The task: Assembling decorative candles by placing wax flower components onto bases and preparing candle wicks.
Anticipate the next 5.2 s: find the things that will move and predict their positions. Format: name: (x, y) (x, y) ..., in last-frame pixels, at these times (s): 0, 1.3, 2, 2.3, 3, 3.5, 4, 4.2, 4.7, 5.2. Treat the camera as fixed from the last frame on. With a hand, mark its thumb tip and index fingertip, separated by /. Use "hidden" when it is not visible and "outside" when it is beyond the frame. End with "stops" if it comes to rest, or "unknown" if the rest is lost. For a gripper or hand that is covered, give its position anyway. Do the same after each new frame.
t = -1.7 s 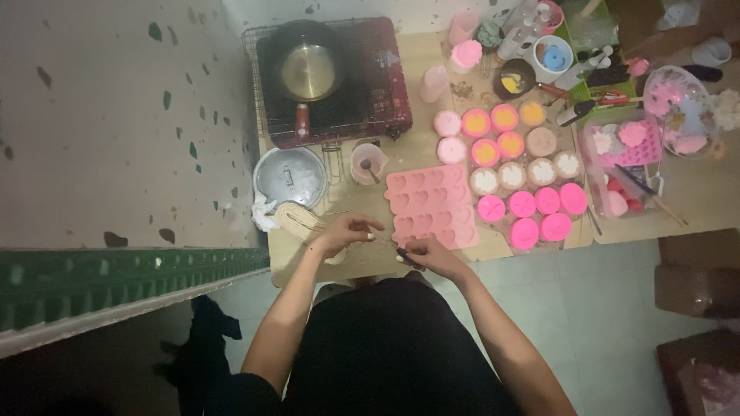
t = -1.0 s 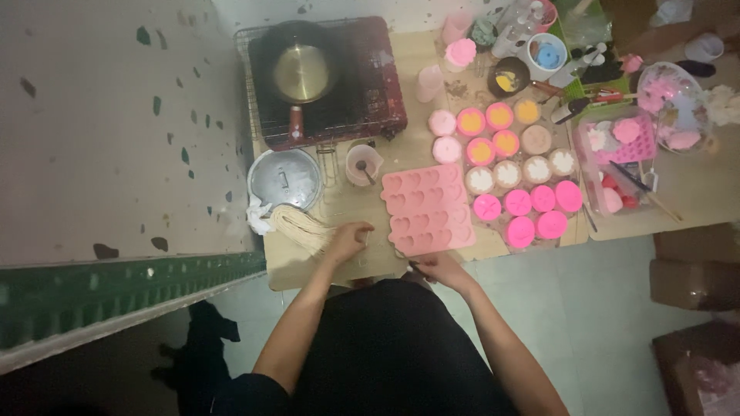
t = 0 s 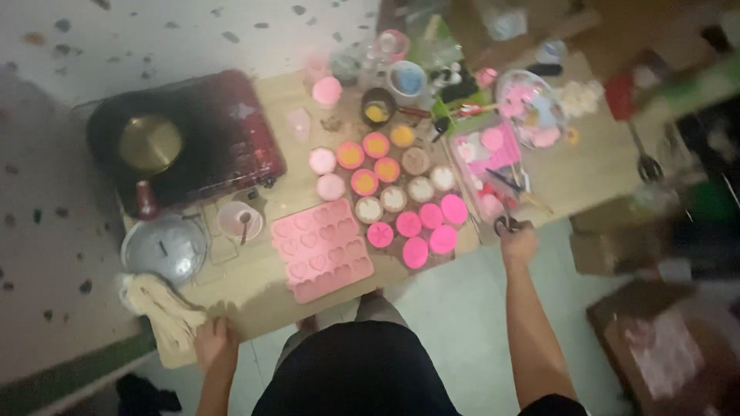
round pink silicone mold: (386, 170) (375, 184) (404, 202) (403, 214) (399, 221) (401, 235) (405, 253) (407, 255) (407, 255) (404, 233)
yellow wax flower: (386, 170) (375, 182) (403, 197) (402, 210) (401, 221) (403, 237) (410, 257) (411, 259) (411, 259) (403, 232)
left hand: (230, 330)/(224, 321) (315, 301)/(311, 296) (408, 214)/(409, 200) (403, 218)/(406, 209) (403, 224)/(406, 214) (405, 237)/(415, 224) (410, 259)/(413, 246) (411, 260)/(417, 244) (410, 258)/(413, 247) (410, 238)/(413, 218)
right hand: (498, 224)/(510, 228) (378, 184)/(385, 170) (417, 208)/(412, 203) (419, 224)/(418, 222) (414, 235)/(417, 223) (424, 247)/(417, 237) (432, 253)/(418, 244) (436, 246)/(414, 241) (422, 231)/(418, 236) (419, 233)/(418, 228)

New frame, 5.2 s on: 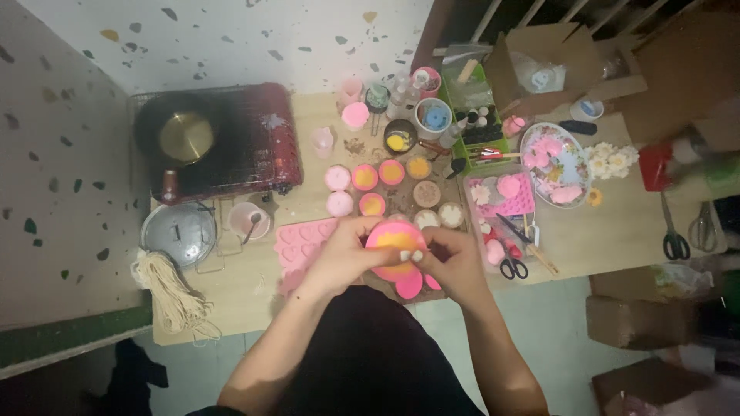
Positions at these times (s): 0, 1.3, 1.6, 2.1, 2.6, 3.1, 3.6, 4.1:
left hand: (400, 255)/(406, 236) (404, 239)/(403, 222) (400, 252)/(406, 243) (400, 242)/(406, 227) (398, 239)/(406, 228) (394, 239)/(404, 234) (389, 241)/(398, 236) (395, 235)/(402, 233)
right hand: (412, 252)/(412, 248) (411, 256)/(413, 242) (412, 264)/(406, 256) (418, 262)/(416, 251) (421, 260)/(414, 249) (410, 273)/(408, 257) (416, 278)/(413, 259) (393, 270)/(428, 234)

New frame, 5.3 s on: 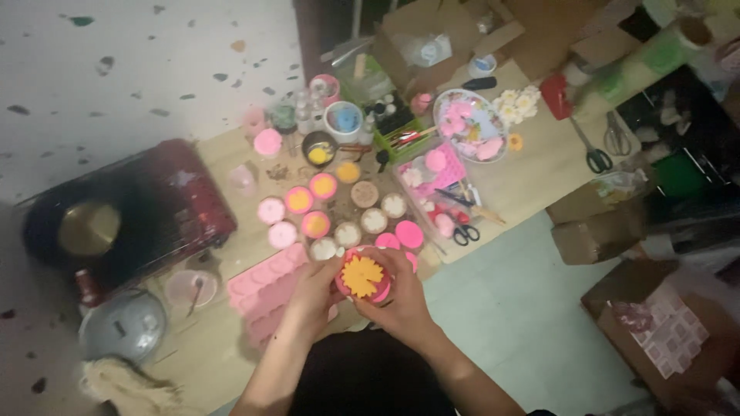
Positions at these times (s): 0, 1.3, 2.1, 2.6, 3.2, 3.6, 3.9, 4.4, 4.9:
short piece of wick: hidden hidden hidden hidden (253, 295) (239, 290) (241, 284) (304, 242) (314, 238)
round pink silicone mold: (364, 277) (328, 255) (307, 245) (132, 353) (144, 404) (176, 337) (237, 282) (294, 242) (305, 236)
yellow wax flower: (362, 275) (537, 122) (527, 124) stops
left hand: (341, 255)/(357, 260) (314, 258)/(314, 261) (290, 261)/(297, 255) (103, 379)/(117, 366) outside/(132, 410) (154, 352)/(168, 335) (225, 287)/(234, 274) (280, 250)/(287, 236) (294, 245)/(296, 230)
right hand: (356, 299)/(375, 249) (528, 133)/(526, 134) (511, 154)/(510, 154) (304, 285)/(297, 282) (254, 306)/(249, 299) (253, 292)/(245, 284) (255, 294)/(239, 285) (310, 250)/(325, 214) (318, 245)/(340, 214)

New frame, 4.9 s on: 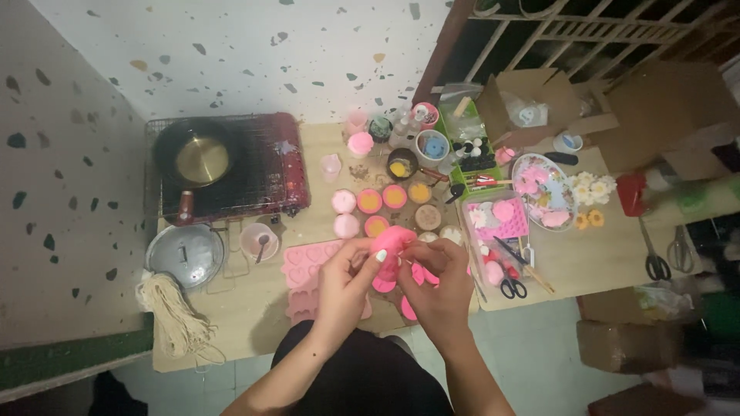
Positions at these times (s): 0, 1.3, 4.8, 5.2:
round pink silicone mold: (393, 252) (405, 261) (408, 223) (404, 217)
left hand: (382, 257)/(385, 243) (394, 263)/(398, 254) unknown
right hand: (400, 264)/(432, 244) (403, 273)/(431, 247) (411, 229)/(410, 225) (408, 228)/(404, 217)

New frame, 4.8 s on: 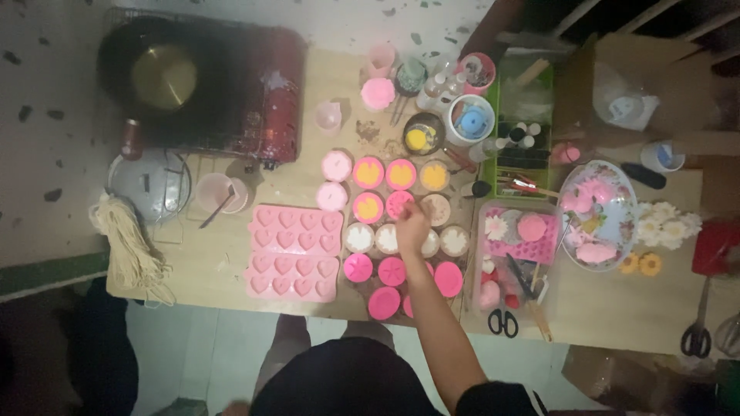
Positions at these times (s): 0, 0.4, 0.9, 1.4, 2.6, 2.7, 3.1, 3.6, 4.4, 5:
round pink mold with yellow wax: (368, 207) (368, 207) (367, 201) (378, 221) (379, 285) (381, 296) (425, 309) (532, 327) (584, 328) (619, 332)
right hand: (405, 209)/(405, 204) (400, 209)/(399, 195) (411, 207)/(413, 200) (399, 236)/(398, 233) (391, 307)/(398, 296) (389, 309)/(400, 302) (437, 326)/(432, 321) (529, 331)/(542, 326) (578, 324)/(574, 322) (628, 348)/(609, 341)

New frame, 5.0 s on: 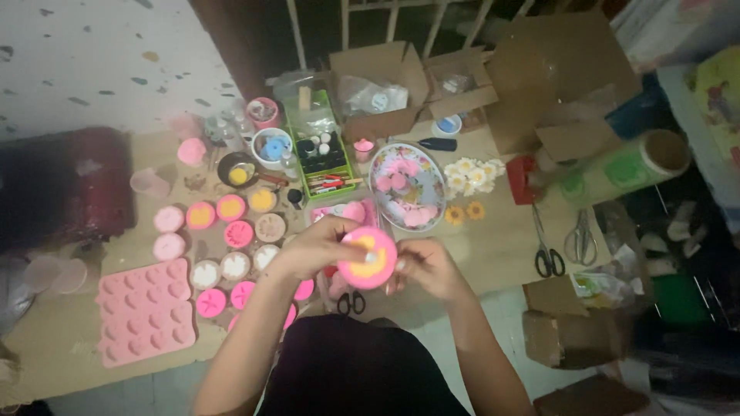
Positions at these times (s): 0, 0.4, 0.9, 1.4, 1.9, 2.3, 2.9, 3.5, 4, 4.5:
round pink mold with yellow wax: (367, 257) (376, 244) (375, 232) (381, 260) (387, 259) (388, 264) (387, 251) (379, 240) (375, 234) (378, 241)
left hand: (368, 259)/(377, 248) (372, 244)/(375, 230) (379, 241)/(376, 225) (375, 262)/(392, 243) (384, 259)/(392, 242) (379, 264)/(398, 248) (379, 247)/(392, 235) (375, 240)/(380, 227) (372, 234)/(379, 222) (367, 234)/(377, 225)
right hand: (395, 271)/(388, 273) (390, 248)/(389, 247) (397, 251)/(402, 244) (407, 252)/(399, 258) (404, 258)/(407, 261) (414, 266)/(405, 264) (410, 251)/(407, 258) (397, 248)/(397, 249) (395, 252)/(389, 242) (400, 262)/(388, 250)

